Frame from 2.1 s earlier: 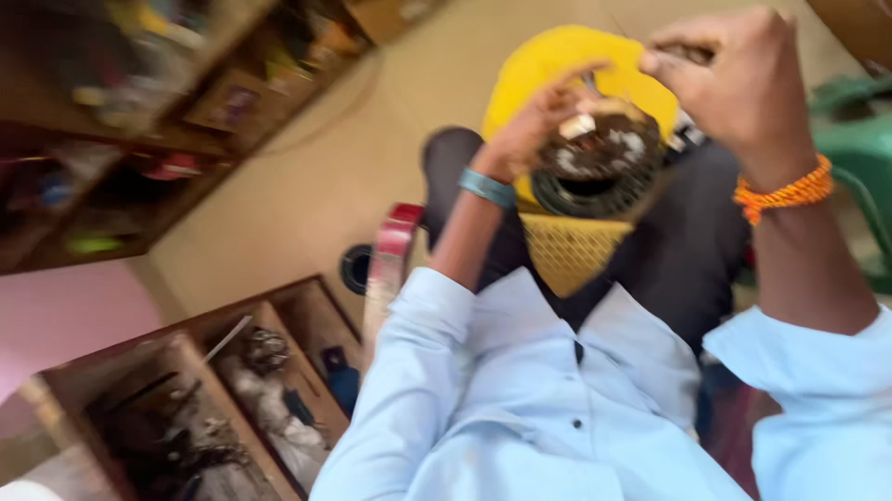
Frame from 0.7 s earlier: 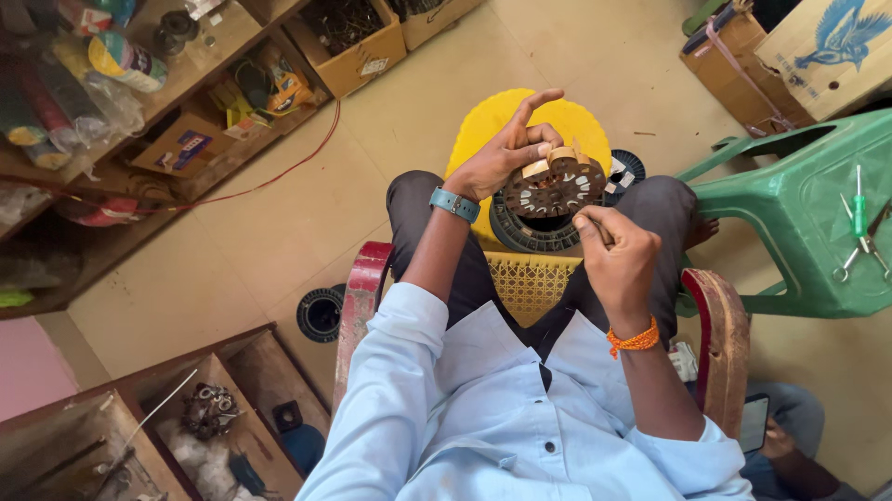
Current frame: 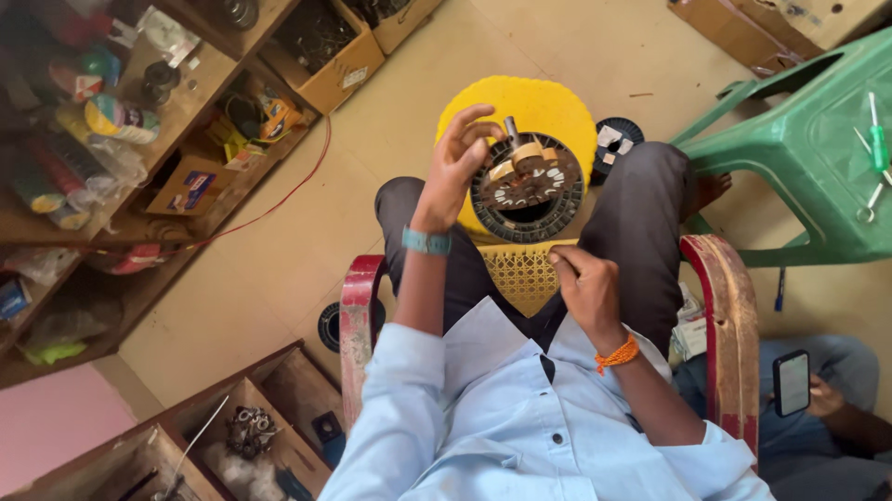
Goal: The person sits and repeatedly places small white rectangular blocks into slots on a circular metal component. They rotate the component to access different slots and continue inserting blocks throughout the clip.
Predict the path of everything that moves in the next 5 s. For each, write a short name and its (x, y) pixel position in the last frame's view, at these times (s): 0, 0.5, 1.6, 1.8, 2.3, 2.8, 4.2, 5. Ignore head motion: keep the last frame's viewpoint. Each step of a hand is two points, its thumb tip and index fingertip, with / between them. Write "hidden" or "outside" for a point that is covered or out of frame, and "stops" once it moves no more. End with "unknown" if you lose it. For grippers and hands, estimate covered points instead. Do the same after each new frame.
left hand: (494, 150)/(495, 109) (524, 182)/(516, 162) (499, 142)/(480, 95) (506, 146)/(499, 97) (511, 151)/(507, 114) (518, 183)/(504, 140) (512, 137)/(496, 103) (512, 147)/(506, 110)
right hand: (555, 256)/(553, 251) (617, 167)/(615, 163) (521, 96)/(521, 84) (513, 130)/(515, 124) (561, 195)/(562, 192) (605, 224)/(601, 220) (514, 85)/(516, 74) (583, 197)/(583, 192)

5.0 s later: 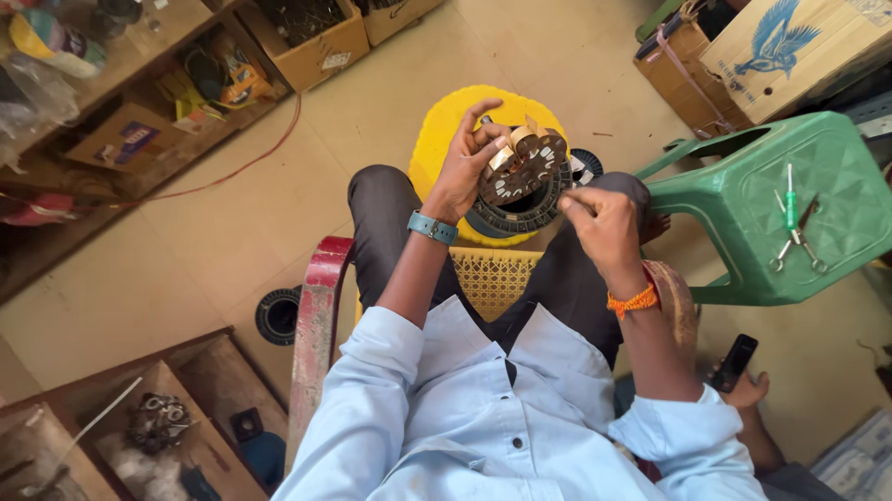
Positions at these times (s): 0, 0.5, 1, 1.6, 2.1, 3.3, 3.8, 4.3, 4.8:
round slotted metal stator with shaft: (523, 166) (513, 164) (513, 189) (509, 183) (503, 187) (508, 191) (511, 185) stops
left hand: (504, 141)/(502, 105) (514, 171)/(494, 130) (511, 197)/(499, 175) (502, 199)/(492, 155) (491, 190)/(482, 168) (507, 179)/(497, 143) (518, 172)/(491, 121) (522, 178)/(489, 136) (496, 180)/(447, 129)
right hand: (565, 201)/(564, 196) (560, 229)/(562, 224) (596, 213)/(593, 203) (630, 251)/(627, 239) (622, 257)/(620, 245) stops

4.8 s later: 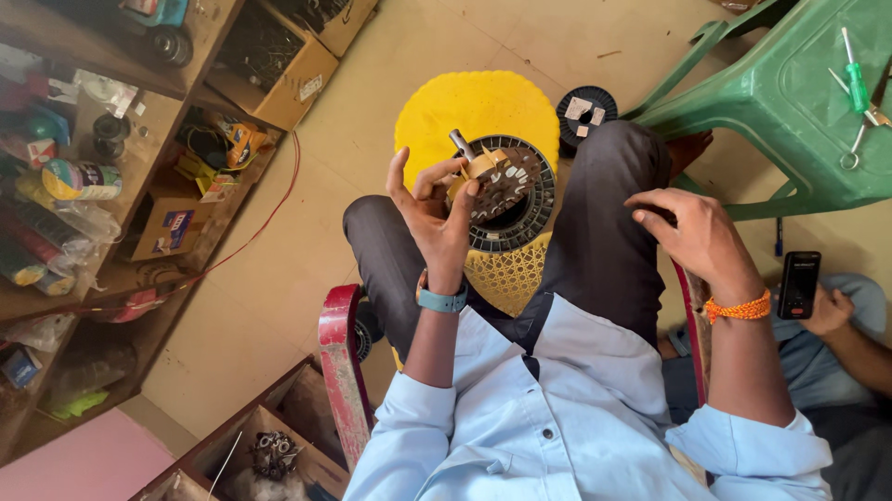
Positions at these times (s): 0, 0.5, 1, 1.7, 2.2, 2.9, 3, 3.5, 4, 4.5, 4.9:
round slotted metal stator with shaft: (493, 184) (492, 192) (486, 188) (493, 180) (500, 173) (506, 167) (506, 166) (508, 167) (504, 170) (510, 164) (513, 160)
left hand: (472, 184)/(406, 152) (451, 190)/(407, 159) (479, 195)/(451, 159) (492, 187)/(474, 169) (500, 177)/(481, 159) (503, 172)/(485, 158) (504, 173)/(487, 159) (506, 174)/(490, 159) (460, 166)/(455, 123) (468, 136)/(456, 89) (474, 115)/(476, 84)
right hand: (638, 215)/(634, 201) (634, 220)/(634, 208) (638, 214)/(634, 200) (541, 202)/(540, 179) (552, 188)/(556, 188) (494, 110)/(489, 118) (498, 114)/(493, 123) (503, 90)/(506, 98) (485, 113)/(485, 106) (483, 75)/(484, 67) (482, 76)/(483, 66)

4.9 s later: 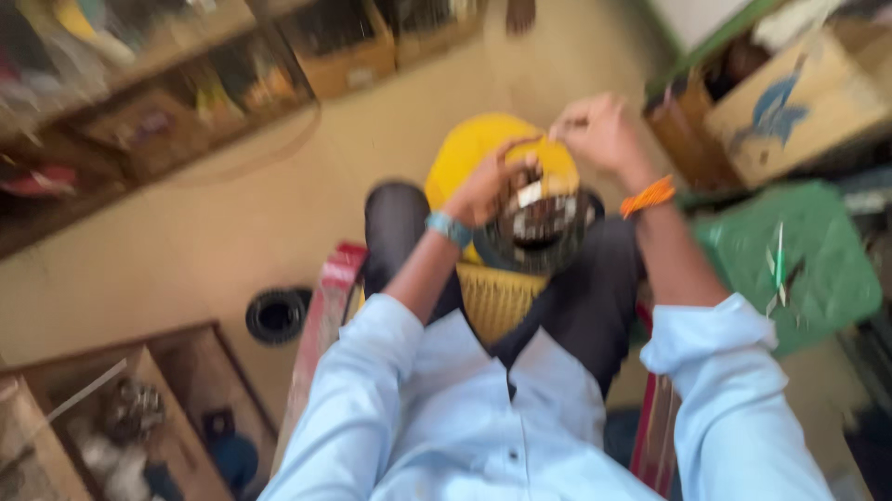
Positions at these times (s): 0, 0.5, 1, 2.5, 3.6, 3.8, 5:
left hand: (530, 160)/(538, 139) (527, 165)/(535, 141) (528, 167)/(538, 158) (526, 193)/(519, 167) (530, 198)/(536, 172) (556, 228)/(545, 200) (532, 186)/(528, 169)
right hand: (552, 134)/(554, 127) (577, 195)/(582, 195) (553, 297)/(554, 300) (528, 148)/(528, 142) (556, 299)/(552, 301) (609, 292)/(601, 296) (546, 142)/(548, 141)

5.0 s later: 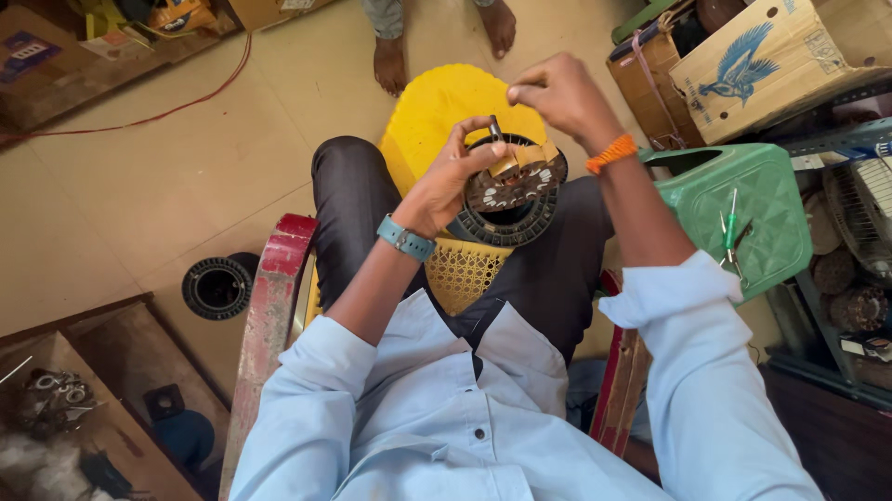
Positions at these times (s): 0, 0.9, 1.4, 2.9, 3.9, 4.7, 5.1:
left hand: (497, 146)/(492, 125) (493, 139)/(498, 135) (515, 181)/(500, 159) (495, 148)/(494, 143) (509, 180)/(494, 157) (511, 183)/(495, 163) (506, 168)/(494, 139)
right hand: (512, 94)/(514, 92) (522, 222)/(523, 218) (580, 205)/(576, 202) (551, 191)/(561, 197) (529, 244)/(527, 251) (535, 98)/(537, 86) (505, 129)/(503, 122)

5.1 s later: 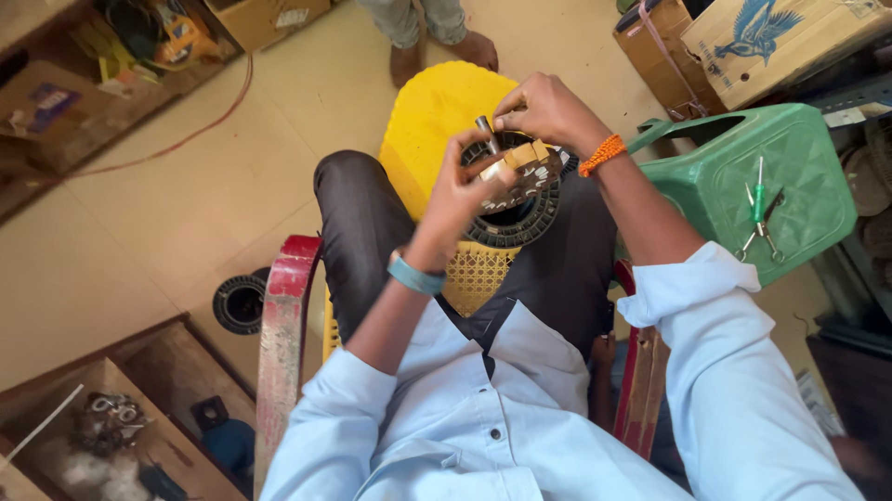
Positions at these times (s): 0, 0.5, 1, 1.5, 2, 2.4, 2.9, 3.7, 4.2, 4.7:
left hand: (502, 166)/(489, 136) (489, 151)/(485, 107) (496, 148)/(499, 125) (516, 184)/(500, 160) (515, 178)/(499, 158) (480, 145)/(483, 130) (493, 149)/(481, 104) (520, 188)/(505, 163) (517, 175)/(497, 153) (486, 132)/(484, 113)
right hand: (502, 123)/(500, 115) (536, 145)/(543, 141) (533, 232)/(537, 241) (589, 224)/(589, 224) (536, 90)/(541, 75) (505, 125)/(504, 117) (557, 159)/(564, 163) (608, 232)/(602, 226) (546, 63)/(553, 53) (503, 95)/(504, 87)

